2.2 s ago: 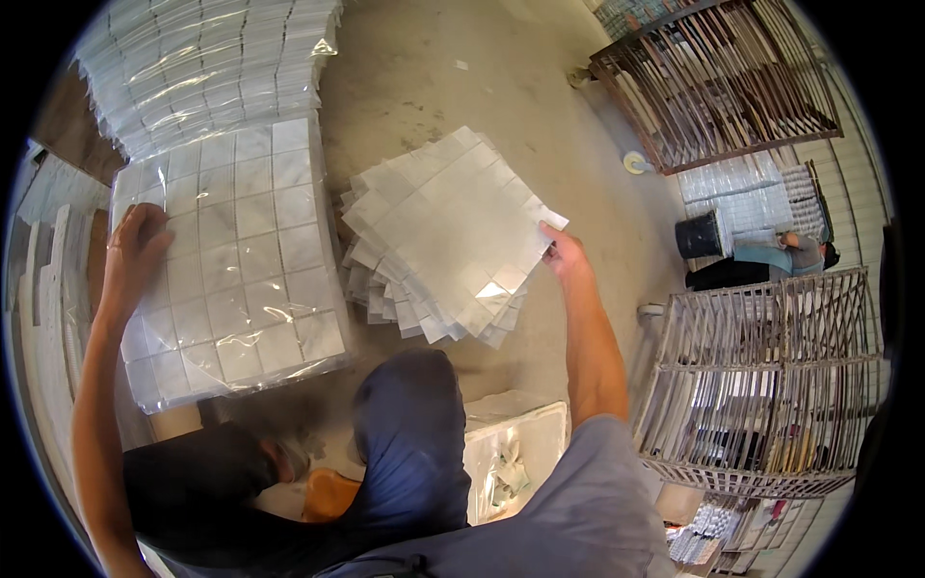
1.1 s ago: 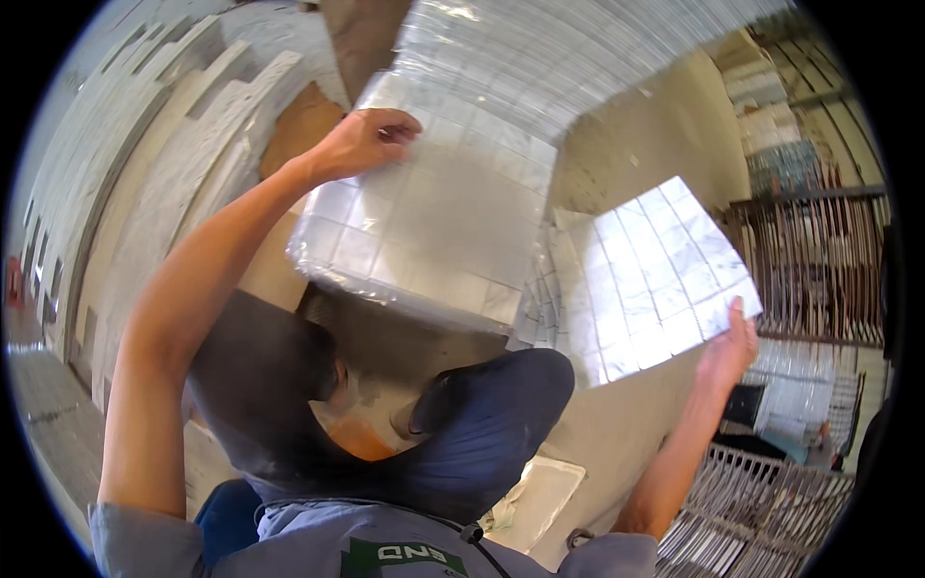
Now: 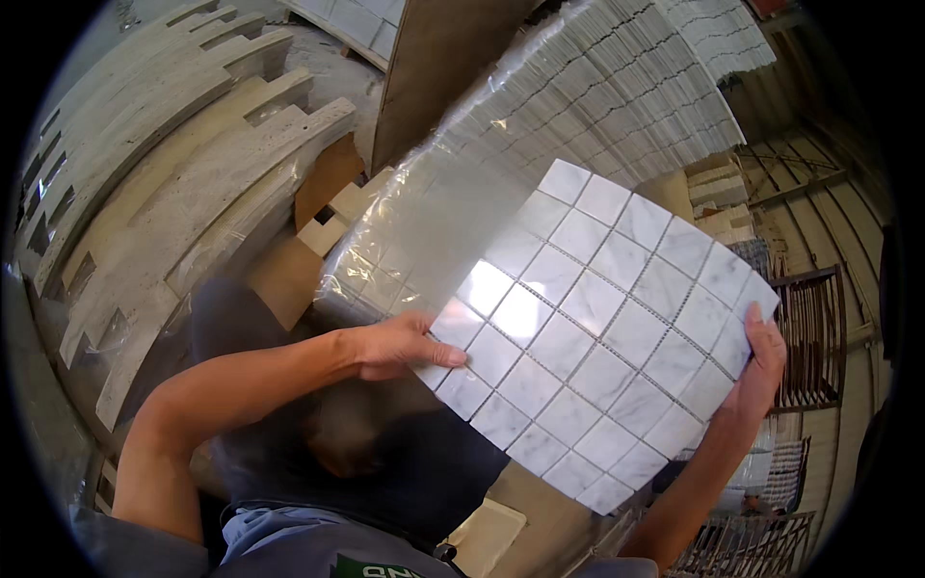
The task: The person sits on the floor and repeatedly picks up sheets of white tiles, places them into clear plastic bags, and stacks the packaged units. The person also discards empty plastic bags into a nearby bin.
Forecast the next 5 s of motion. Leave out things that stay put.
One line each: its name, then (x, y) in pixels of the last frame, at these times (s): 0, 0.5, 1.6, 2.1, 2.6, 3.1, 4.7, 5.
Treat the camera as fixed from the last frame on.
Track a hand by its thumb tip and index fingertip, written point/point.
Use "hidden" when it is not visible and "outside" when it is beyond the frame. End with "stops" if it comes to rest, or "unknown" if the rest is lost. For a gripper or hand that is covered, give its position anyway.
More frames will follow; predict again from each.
white marble mosaic tile sheet: (593, 335) (479, 280) (440, 257) stops
bunch of clear plastic bags: (448, 546) (448, 546) (448, 546) (448, 546) (448, 546) (448, 546) (437, 546) (465, 566)
left hand: (465, 355)/(477, 343) (395, 262)/(392, 267) (363, 238)/(351, 222) (355, 235)/(347, 215) (348, 217)/(342, 209) (334, 204)/(324, 188) (481, 441)/(508, 445) (465, 555)/(464, 546)
right hand: (752, 309)/(741, 292) (572, 222)/(572, 219) (502, 295)/(510, 297) (486, 295)/(506, 303) (551, 353)/(557, 340) (409, 533)/(420, 534) (469, 562)/(463, 556) (476, 574)/(471, 572)

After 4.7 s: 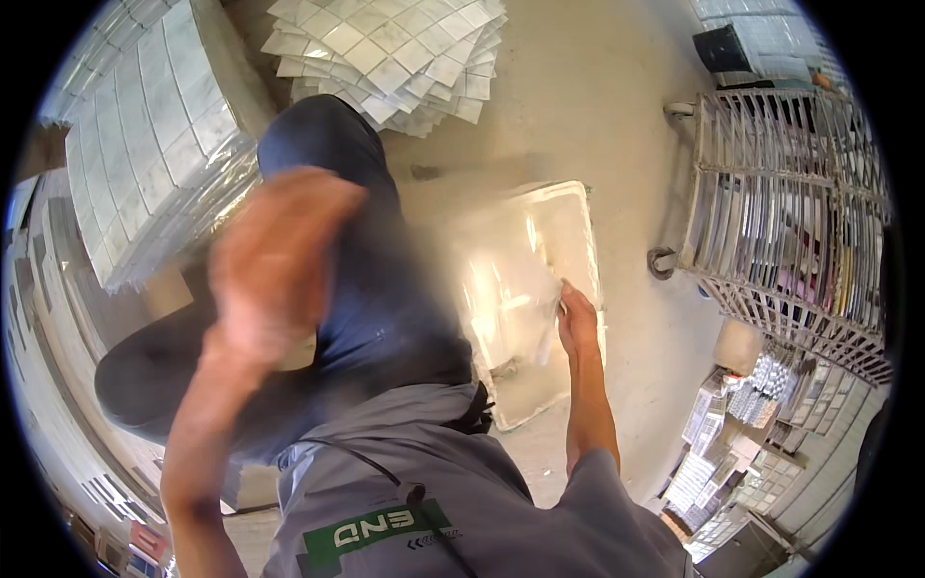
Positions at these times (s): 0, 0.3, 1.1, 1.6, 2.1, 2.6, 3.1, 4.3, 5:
bunch of clear plastic bags: (513, 301) (543, 319) (533, 328) (460, 273) (248, 288) (220, 241) (217, 286) (197, 399) (172, 357)
clear plastic bag: hidden hidden hidden hidden hidden hidden hidden (315, 255) (251, 231)
left hand: (293, 220)/(316, 188) (522, 314)/(517, 298) (515, 300)/(522, 297) (393, 277)/(412, 240) (199, 267)/(222, 260) (223, 269)/(258, 261) (175, 313)/(174, 292) (209, 330)/(219, 313) (157, 317)/(158, 296)
right hand: (567, 289)/(558, 282) (584, 299)/(578, 299) (563, 315)/(558, 306) (539, 225)/(549, 177) (250, 210)/(246, 156) (236, 302)/(223, 227) (298, 204)/(320, 146) (263, 191)/(228, 69) (186, 147)/(196, 139)

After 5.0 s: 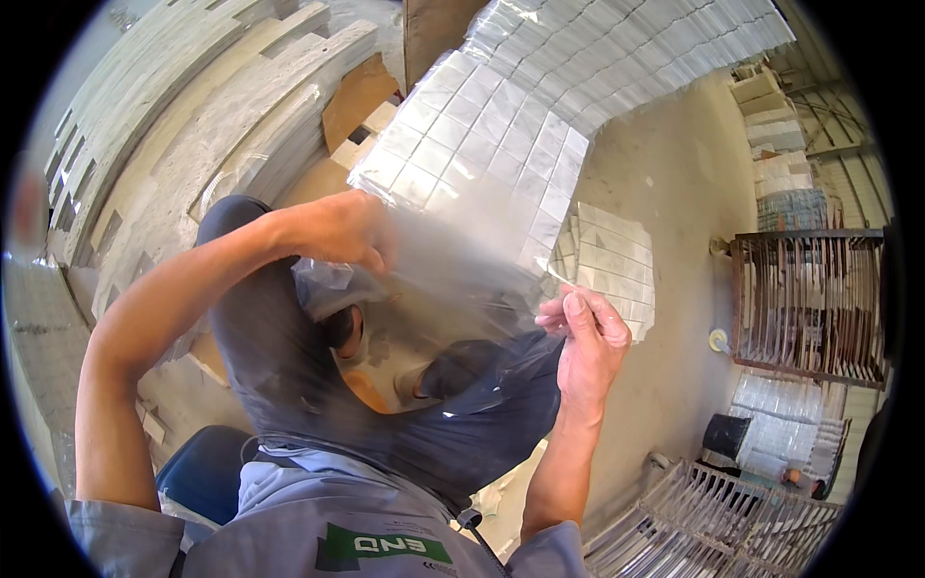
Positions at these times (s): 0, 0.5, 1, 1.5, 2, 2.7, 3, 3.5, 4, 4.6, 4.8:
white marble mosaic tile sheet: (613, 267) (613, 267) (613, 267) (613, 267) (613, 267) (613, 267) (613, 267) (601, 286) (603, 289) (689, 289) (748, 297)
bunch of clear plastic bags: (335, 289) (326, 190) (352, 124) (371, 117) (384, 105) (385, 107) (384, 99) (286, 112) (246, 192) (319, 249) (348, 332)
clear plastic bag: (462, 311) (451, 232) (465, 179) (467, 177) (467, 174) (466, 171) (465, 173) (465, 166) stops
left hand: (378, 265)/(390, 256) (372, 138)/(373, 136) (429, 76)/(423, 80) (450, 72)/(441, 74) (457, 63)/(447, 64) (457, 59)/(446, 61) (452, 56)/(437, 55) (279, 44)/(274, 51) (235, 107)/(233, 119) (293, 225)/(295, 226) (366, 317)/(370, 297)
right hand: (579, 297)/(569, 286) (570, 233)/(561, 234) (583, 179)/(584, 183) (576, 172)/(578, 182) (590, 149)/(595, 152) (583, 148)/(601, 155) (586, 144)/(597, 158) (641, 254)/(655, 263) (654, 242)/(661, 242) (748, 284)/(745, 276) (829, 326)/(823, 311)

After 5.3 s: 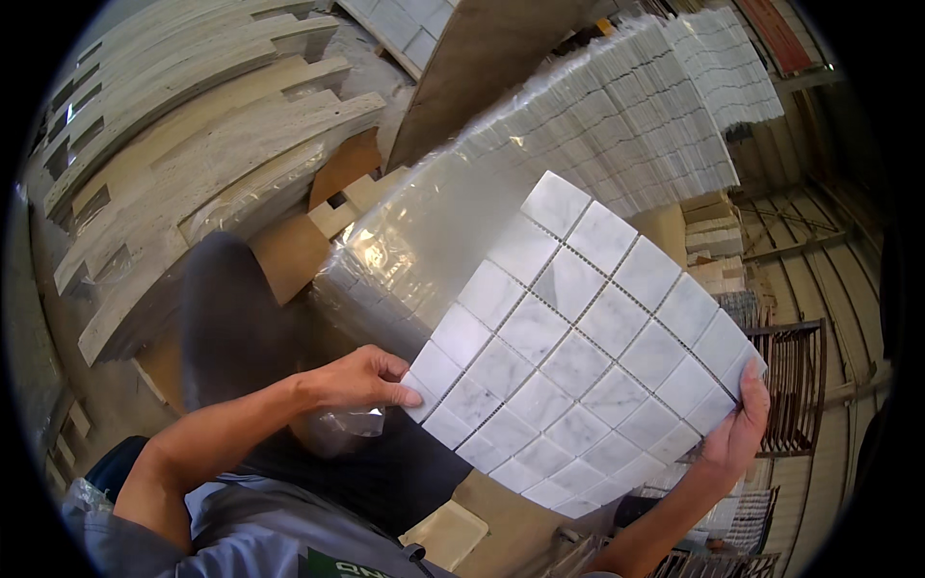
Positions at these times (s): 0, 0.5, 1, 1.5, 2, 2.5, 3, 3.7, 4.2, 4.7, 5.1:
white marble mosaic tile sheet: (578, 354) (488, 280) (454, 260) (445, 248) stops
bunch of clear plastic bags: (344, 422) (332, 362) (318, 336) (320, 304) (324, 303) (321, 304) (335, 300) (375, 369) (385, 362) (383, 350) (383, 323)
left hand: (419, 402)/(425, 390) (395, 294)/(384, 307) (376, 252)/(370, 263) (356, 242)/(346, 240) (355, 249)/(347, 230) (354, 251)/(346, 231) (356, 220)/(354, 236) (393, 332)/(394, 327) (390, 319)/(378, 324) (379, 298)/(377, 324) (284, 218)/(306, 215)
right hand: (752, 366)/(738, 348) (605, 261)/(601, 259) (552, 227)/(549, 229) (552, 273)/(553, 271) (508, 279)/(519, 284) (508, 273)/(519, 281) (370, 350)/(398, 310) (417, 360)/(399, 361) (444, 354)/(461, 331) (457, 359)/(452, 349) (525, 365)/(511, 359)

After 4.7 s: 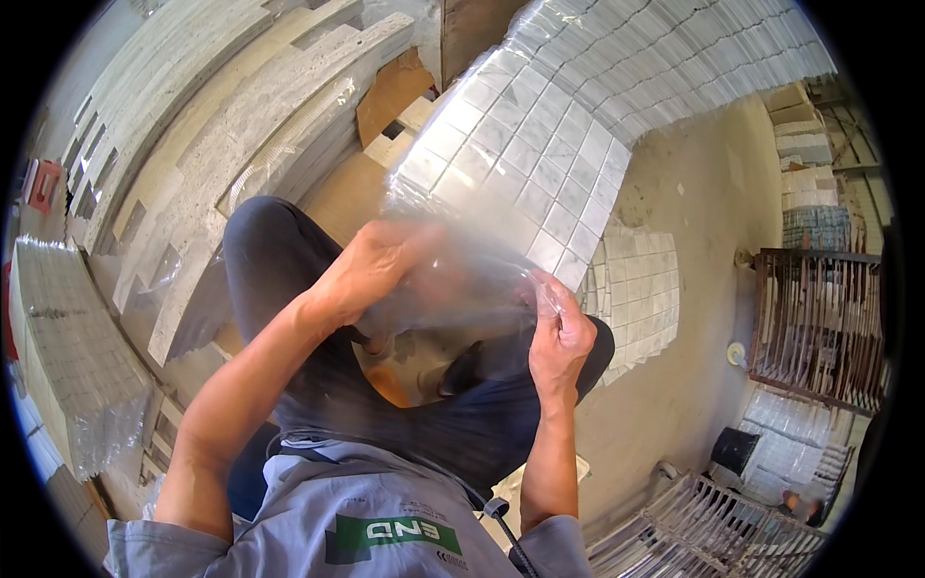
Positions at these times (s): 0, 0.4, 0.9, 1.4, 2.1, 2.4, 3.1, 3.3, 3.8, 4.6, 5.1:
white marble mosaic tile sheet: (639, 292) (639, 292) (639, 292) (639, 292) (639, 292) (639, 292) (639, 292) (639, 292) (639, 292) (639, 292) (610, 279)
bunch of clear plastic bags: (455, 289) (444, 259) (468, 226) (435, 273) (320, 202) (317, 198) (416, 99) (430, 91) (415, 87) (366, 140) (366, 134)
clear plastic bag: hidden hidden hidden hidden (410, 247) (443, 236) (507, 176) (509, 177) (507, 182) (517, 174) (512, 169)
left hand: (439, 230)/(445, 259) (302, 166)/(327, 154) (339, 165)/(341, 91) (400, 231)/(409, 221) (279, 201)/(274, 204) (336, 154)/(330, 162) (480, 61)/(472, 62) (489, 56)/(483, 56) (461, 35)/(450, 35) (412, 170)/(441, 164) (380, 170)/(419, 163)
right hand: (547, 291)/(541, 278) (628, 295)/(612, 287) (586, 259)/(579, 261) (535, 307)/(537, 295) (507, 314)/(499, 305) (538, 286)/(532, 280) (622, 163)/(623, 167) (624, 156)/(628, 160) (622, 158)/(629, 162) (611, 147)/(618, 151) (671, 318)/(674, 330)

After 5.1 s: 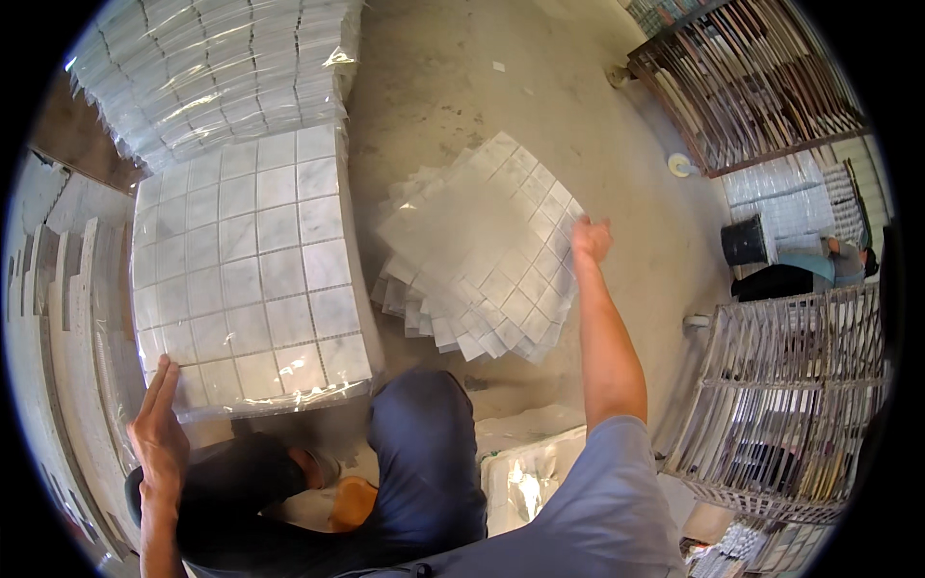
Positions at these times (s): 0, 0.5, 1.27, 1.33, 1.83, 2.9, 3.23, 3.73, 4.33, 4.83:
white marble mosaic tile sheet: (484, 231) (498, 238) (546, 222) (538, 242) outside (162, 329) (187, 304) (205, 290) (213, 288) (182, 330)
bunch of clear plastic bags: (123, 397) (130, 413) (213, 460) (220, 465) (252, 533) (247, 452) (243, 450) (209, 447) (242, 451) (231, 440)
left hand: (158, 402)/(172, 367) (162, 398)/(173, 365) (181, 389)/(181, 360) (181, 388)/(180, 361) (220, 482)/(196, 442) (180, 367)/(195, 366) (178, 358)/(192, 363) (156, 374)/(161, 376) (183, 373)/(173, 354) (150, 372)/(153, 362)
right hand: (583, 215)/(597, 222) (606, 224)/(613, 220) (680, 191)/(679, 179) (707, 180)/(703, 166) unknown

